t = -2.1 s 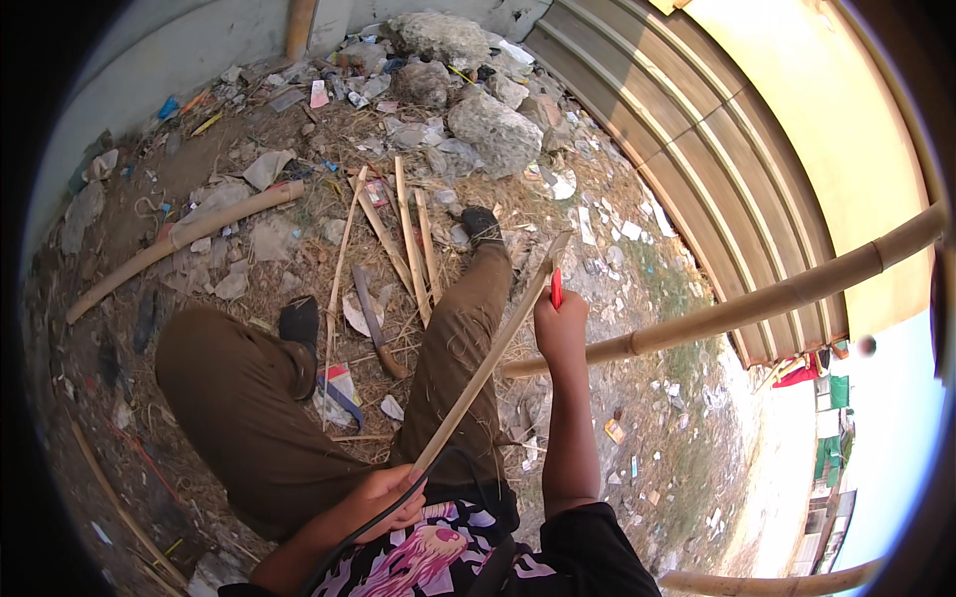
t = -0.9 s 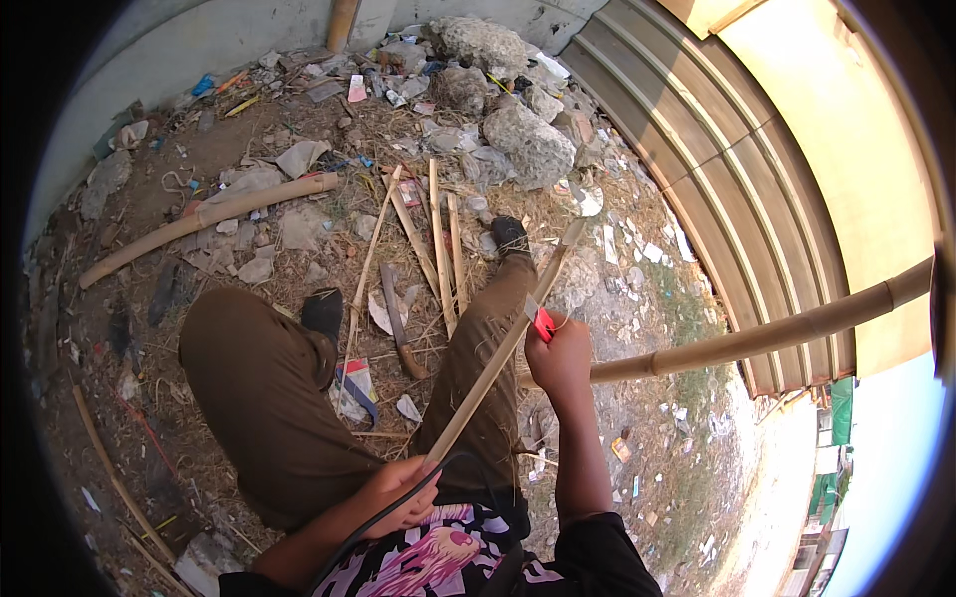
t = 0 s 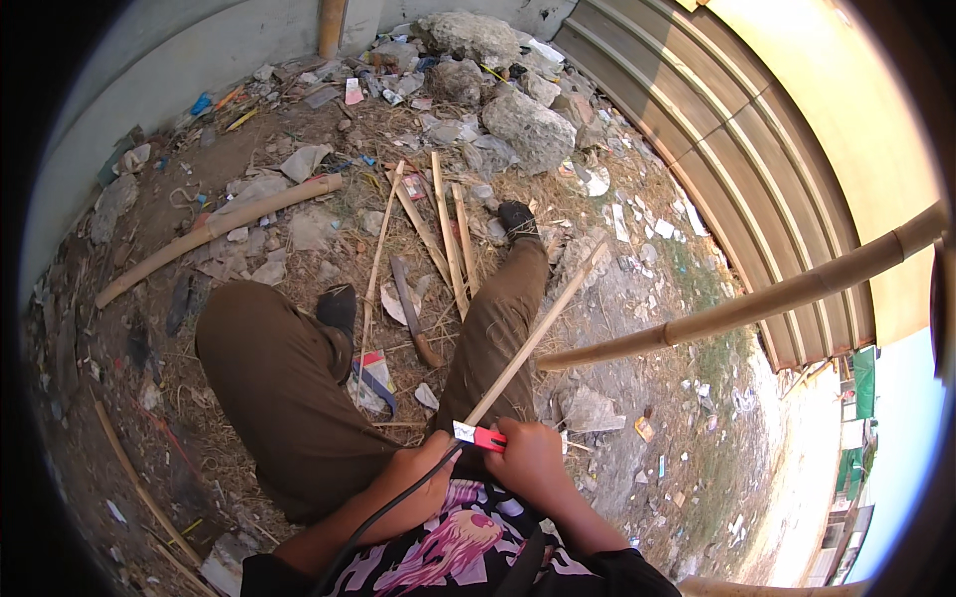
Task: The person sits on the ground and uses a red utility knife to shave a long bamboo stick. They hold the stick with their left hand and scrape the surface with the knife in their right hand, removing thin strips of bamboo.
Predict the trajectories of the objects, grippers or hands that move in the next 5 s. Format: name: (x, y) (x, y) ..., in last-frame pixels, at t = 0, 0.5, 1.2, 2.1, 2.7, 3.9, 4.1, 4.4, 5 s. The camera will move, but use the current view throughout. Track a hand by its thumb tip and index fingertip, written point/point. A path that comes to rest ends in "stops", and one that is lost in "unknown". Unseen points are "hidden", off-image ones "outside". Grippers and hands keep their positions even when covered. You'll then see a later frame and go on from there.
long thin bamboo strip: (535, 339) (534, 358) (525, 352) (525, 357) (513, 350) (515, 345) (516, 347) (508, 341) (519, 356)
red utility knife: (484, 437) (572, 345) (490, 441) (530, 382) (486, 418) (480, 430) (467, 458) (463, 447) (543, 350)
right hand: (490, 445)/(501, 439) (562, 365)/(569, 369) (496, 444)/(512, 446) (520, 387)/(530, 392) (489, 402)/(503, 411) (483, 437)/(490, 426) (477, 461)/(484, 451) (471, 443)/(481, 439) (533, 358)/(541, 364)

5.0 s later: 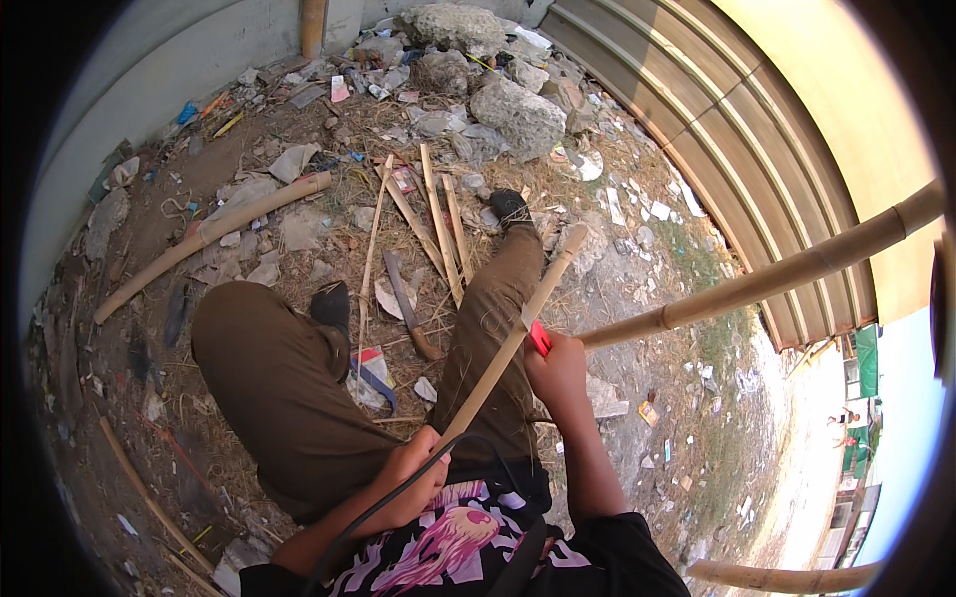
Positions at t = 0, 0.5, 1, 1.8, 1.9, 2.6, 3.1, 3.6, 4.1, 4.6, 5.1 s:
long thin bamboo strip: (512, 343) (520, 345) (524, 347) (534, 346) (534, 348) (516, 338) (523, 352) (509, 336) (517, 346) (493, 323) (497, 334)
red utility knife: (538, 336) (563, 308) (561, 319) (597, 303) (583, 322) (498, 394) (604, 263) (482, 409) (572, 295) (455, 432) (528, 312)
right hand: (529, 344)/(537, 350) (546, 314)/(551, 332) (544, 323)/(548, 333) (578, 303)/(576, 325) (562, 323)/(562, 345) (494, 399)/(507, 399) (589, 271)/(588, 289) (482, 408)/(497, 411) (562, 300)/(562, 313) (463, 431)/(473, 421) (516, 322)/(525, 328)

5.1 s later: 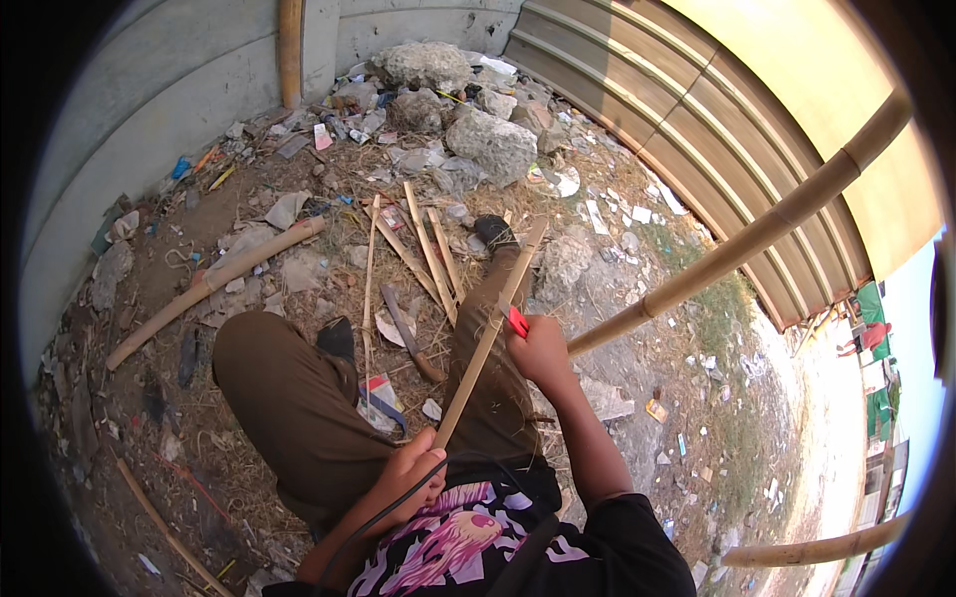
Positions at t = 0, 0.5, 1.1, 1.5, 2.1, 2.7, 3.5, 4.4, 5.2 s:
long thin bamboo strip: (487, 337) (482, 331) (492, 338) (508, 336) (489, 333) (483, 324) (484, 330) (483, 326) (493, 332)
red utility knife: (517, 319) (528, 265) (588, 276) (485, 410) (460, 423) (460, 408) (499, 334) (492, 344) (510, 334)
left hand: (442, 451)/(439, 458) (440, 449)/(439, 455) (448, 458)/(436, 464) (455, 454)/(454, 443) (436, 434)/(447, 436) (444, 436)/(441, 444) stops
right hand: (507, 329)/(516, 336) (522, 277)/(528, 289) (572, 280)/(576, 305) (484, 418)/(492, 413) (467, 430)/(476, 423) (466, 412)/(474, 405) (495, 343)/(502, 346) (492, 354)/(501, 356) (508, 351)/(514, 351)

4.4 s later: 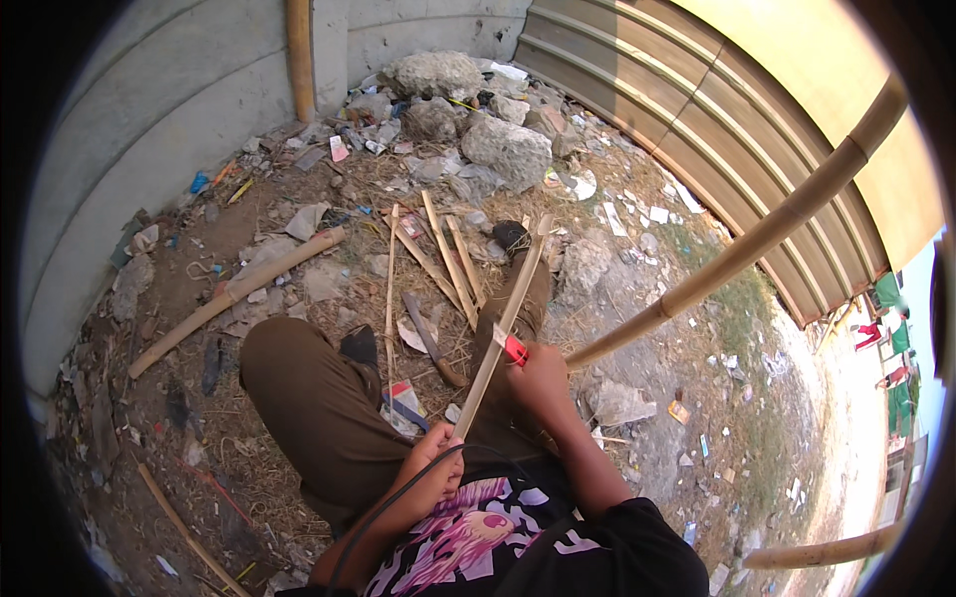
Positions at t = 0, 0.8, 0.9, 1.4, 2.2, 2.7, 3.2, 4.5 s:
long thin bamboo strip: (502, 330) (511, 336) (500, 333) (520, 347) (514, 334) (503, 325) (500, 327) (519, 345)
red utility knife: (512, 348) (530, 338) (506, 373) (566, 288) (542, 303) (482, 407) (530, 269) (539, 336)
right hand: (512, 358)/(521, 359) (529, 355)/(534, 354) (514, 384)/(522, 380) (561, 303)/(569, 313) (525, 310)/(532, 322) (485, 408)/(488, 398) (522, 282)/(528, 291) (546, 350)/(550, 351)

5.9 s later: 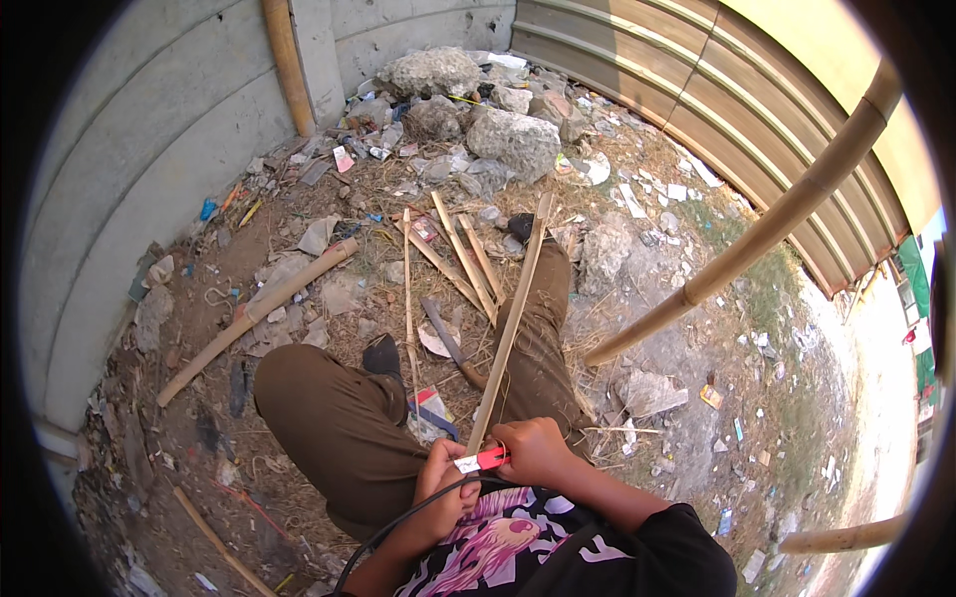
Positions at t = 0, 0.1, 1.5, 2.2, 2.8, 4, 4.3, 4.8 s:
long thin bamboo strip: (509, 330) (508, 331) (497, 330) (496, 327) (497, 320) (528, 331) stops
red utility knife: (487, 460) (487, 457) (485, 424) (496, 373) (513, 314) (539, 342) (516, 418) (561, 287)
left hand: (467, 463)/(467, 460) (468, 463)/(465, 460) (473, 455)/(460, 454) (470, 455)/(458, 454) (468, 459)/(453, 460) (481, 466)/(482, 471) (483, 468)/(483, 480) (484, 467)/(479, 485)
right hand: (497, 459)/(504, 445) (497, 457)/(506, 446) (502, 428)/(509, 418) (510, 385)/(517, 377) (526, 328)/(530, 323) (536, 345)/(548, 345) (517, 423)/(523, 416) (549, 296)/(553, 306)

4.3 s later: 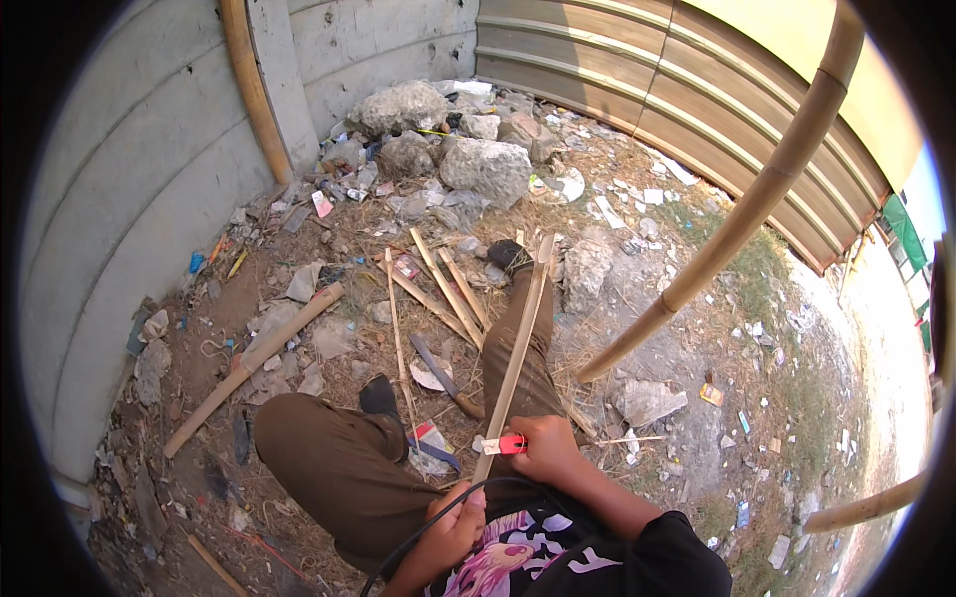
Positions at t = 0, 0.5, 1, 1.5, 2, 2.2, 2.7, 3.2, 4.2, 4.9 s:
long thin bamboo strip: (515, 361) (510, 360) (497, 366) (517, 370) (549, 377) (517, 364) (537, 383) (535, 373) (507, 316) (514, 318)
red utility knife: (508, 445) (538, 311) (570, 242) (536, 361) (606, 240) (595, 273) (551, 370) (597, 270) (542, 285) (512, 438)
left hand: (479, 496)/(480, 509) (480, 496)/(477, 514) (475, 496)/(475, 507) (483, 495)/(485, 502) (497, 506)/(495, 514) (485, 496)/(489, 497) (493, 507)/(486, 505) (488, 502)/(482, 490) (474, 460)/(477, 476) (484, 461)/(491, 486)
right hand: (509, 450)/(515, 442) (526, 321)/(532, 330) (563, 250)/(569, 265) (531, 374)/(534, 377) (598, 249)/(602, 267) (585, 280)/(591, 299) (560, 382)/(563, 379) (593, 282)/(600, 295) (509, 292)/(513, 319) (505, 427)/(516, 434)

